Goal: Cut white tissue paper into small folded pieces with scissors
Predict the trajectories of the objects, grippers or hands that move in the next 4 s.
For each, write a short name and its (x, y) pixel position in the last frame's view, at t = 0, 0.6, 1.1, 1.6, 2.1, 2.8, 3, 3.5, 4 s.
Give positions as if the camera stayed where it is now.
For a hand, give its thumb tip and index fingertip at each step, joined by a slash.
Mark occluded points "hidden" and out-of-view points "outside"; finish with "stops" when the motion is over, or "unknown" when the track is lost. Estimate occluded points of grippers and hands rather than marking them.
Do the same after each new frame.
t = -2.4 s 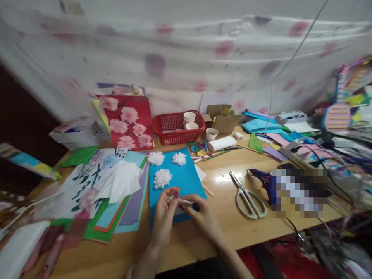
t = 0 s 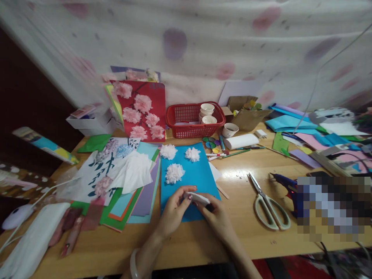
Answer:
small folded white tissue: (199, 198) (201, 203) (202, 194) (203, 204) (197, 212) (197, 200) (198, 198) (202, 206) (203, 205)
left hand: (194, 195)/(197, 191) (199, 202)/(201, 199) (196, 191)/(193, 186) (195, 197)/(194, 195) (185, 203)/(186, 208) (191, 196)/(179, 196) (191, 191)/(179, 199) (197, 199)/(186, 198) (198, 200)/(186, 197)
right hand: (196, 202)/(192, 198) (196, 203)/(191, 201) (201, 200)/(199, 202) (211, 207)/(206, 201) (213, 215)/(206, 217) (212, 207)/(203, 205) (212, 206)/(204, 206) (215, 198)/(210, 202) (208, 194)/(208, 208)

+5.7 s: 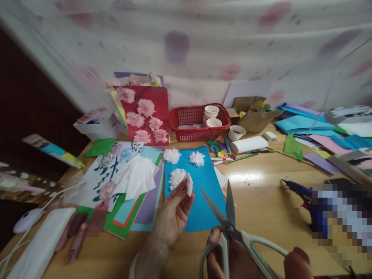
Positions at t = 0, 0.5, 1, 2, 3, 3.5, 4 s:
small folded white tissue: (189, 184) (192, 185) (194, 189) (202, 201) (213, 209) stops
scissors with pale handles: hidden hidden (226, 236) (227, 243) (229, 239) (230, 237) (236, 235)
left hand: (184, 190)/(183, 181) (189, 191)/(186, 182) (197, 194)/(189, 188) (207, 212)/(196, 206) (223, 225)/(214, 220) (220, 224)/(209, 213) (222, 223)/(211, 214)

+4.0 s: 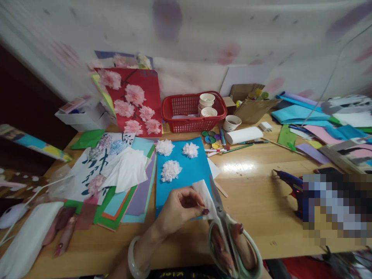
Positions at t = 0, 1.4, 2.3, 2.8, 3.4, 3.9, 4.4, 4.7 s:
small folded white tissue: (205, 199) (201, 208) (204, 207) (208, 219) (211, 198) (212, 205) (215, 215) (200, 201)
scissors with pale handles: (226, 225) (261, 209) stops
left hand: (212, 214)/(201, 205) (198, 204)/(199, 198) (200, 205)/(201, 199) (205, 208)/(203, 198) (210, 201)/(200, 189) (208, 206)/(194, 203) (205, 215)/(204, 205) (195, 200)/(179, 203)
right hand: (231, 219)/(214, 230) (205, 207)/(201, 201) (208, 208)/(206, 203) (218, 218)/(212, 220) (222, 212)/(215, 201) (225, 215)/(224, 197) (216, 221)/(213, 218) (260, 214)/(263, 211)

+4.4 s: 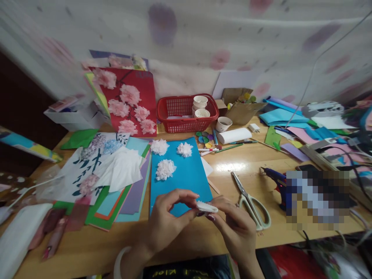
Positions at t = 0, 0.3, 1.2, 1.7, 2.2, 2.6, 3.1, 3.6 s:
small folded white tissue: (206, 208) (193, 196) (171, 172) (173, 172) (172, 173) (182, 186) (183, 189) (181, 185)
scissors with pale handles: (249, 202) (248, 202) (200, 213) (195, 212) (196, 214) (197, 212) (200, 220) (230, 209)
left hand: (197, 209)/(197, 199) (189, 195)/(173, 198) (167, 180)/(162, 178) (169, 179)/(162, 180) (167, 177)/(157, 185) (175, 185)/(161, 194) (179, 189)/(160, 198) (176, 185)/(157, 194)
right hand: (208, 213)/(205, 211) (248, 207)/(251, 205) (223, 221)/(178, 229) (220, 212)/(187, 215) (220, 212)/(190, 214) (221, 214)/(187, 226) (215, 223)/(189, 251) (221, 215)/(218, 212)

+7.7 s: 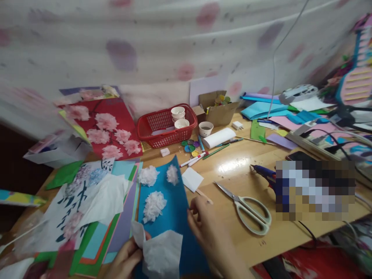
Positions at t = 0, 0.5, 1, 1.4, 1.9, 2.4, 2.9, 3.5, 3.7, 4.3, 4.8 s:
white tissue square: (192, 180) (192, 180) (195, 174) (188, 178) (171, 221) (171, 224) (170, 214) (166, 233) (165, 235) (157, 239) (159, 244)
large white tissue sheet: hidden hidden (131, 230) (100, 211) stops
right hand: (190, 211)/(190, 215) (196, 197)/(187, 196) (200, 179)/(198, 183) (198, 182)/(199, 185) (176, 220)/(172, 211) (189, 220)/(178, 223) (188, 221)/(177, 217) (180, 224)/(175, 225) (180, 226)/(176, 227) (178, 243)/(166, 239) (180, 246)/(168, 243)

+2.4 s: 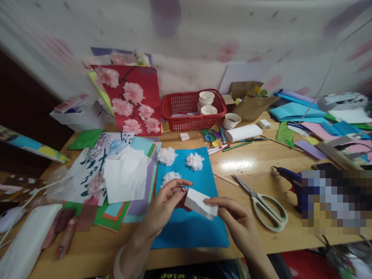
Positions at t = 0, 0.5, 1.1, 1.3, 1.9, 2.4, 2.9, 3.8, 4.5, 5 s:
white tissue square: (201, 204) (200, 194) (197, 210) (197, 212) (191, 213) (193, 218) (195, 214) (202, 211) (205, 215) (203, 215)
left hand: (188, 188)/(192, 187) (192, 187)/(188, 183) (195, 204)/(192, 194) (194, 208)/(189, 202) (189, 216)/(190, 220) (193, 219)/(185, 212) (192, 221)/(184, 217) (193, 214)/(189, 216) (197, 212)/(187, 214) (195, 209)/(182, 209)
right hand: (216, 204)/(206, 204) (215, 204)/(205, 198) (206, 206)/(201, 205) (206, 207)/(202, 207) (204, 221)/(197, 215) (206, 224)/(199, 219) (209, 213)/(209, 211) (212, 208)/(215, 211) (217, 210)/(223, 216) (217, 213)/(223, 219)

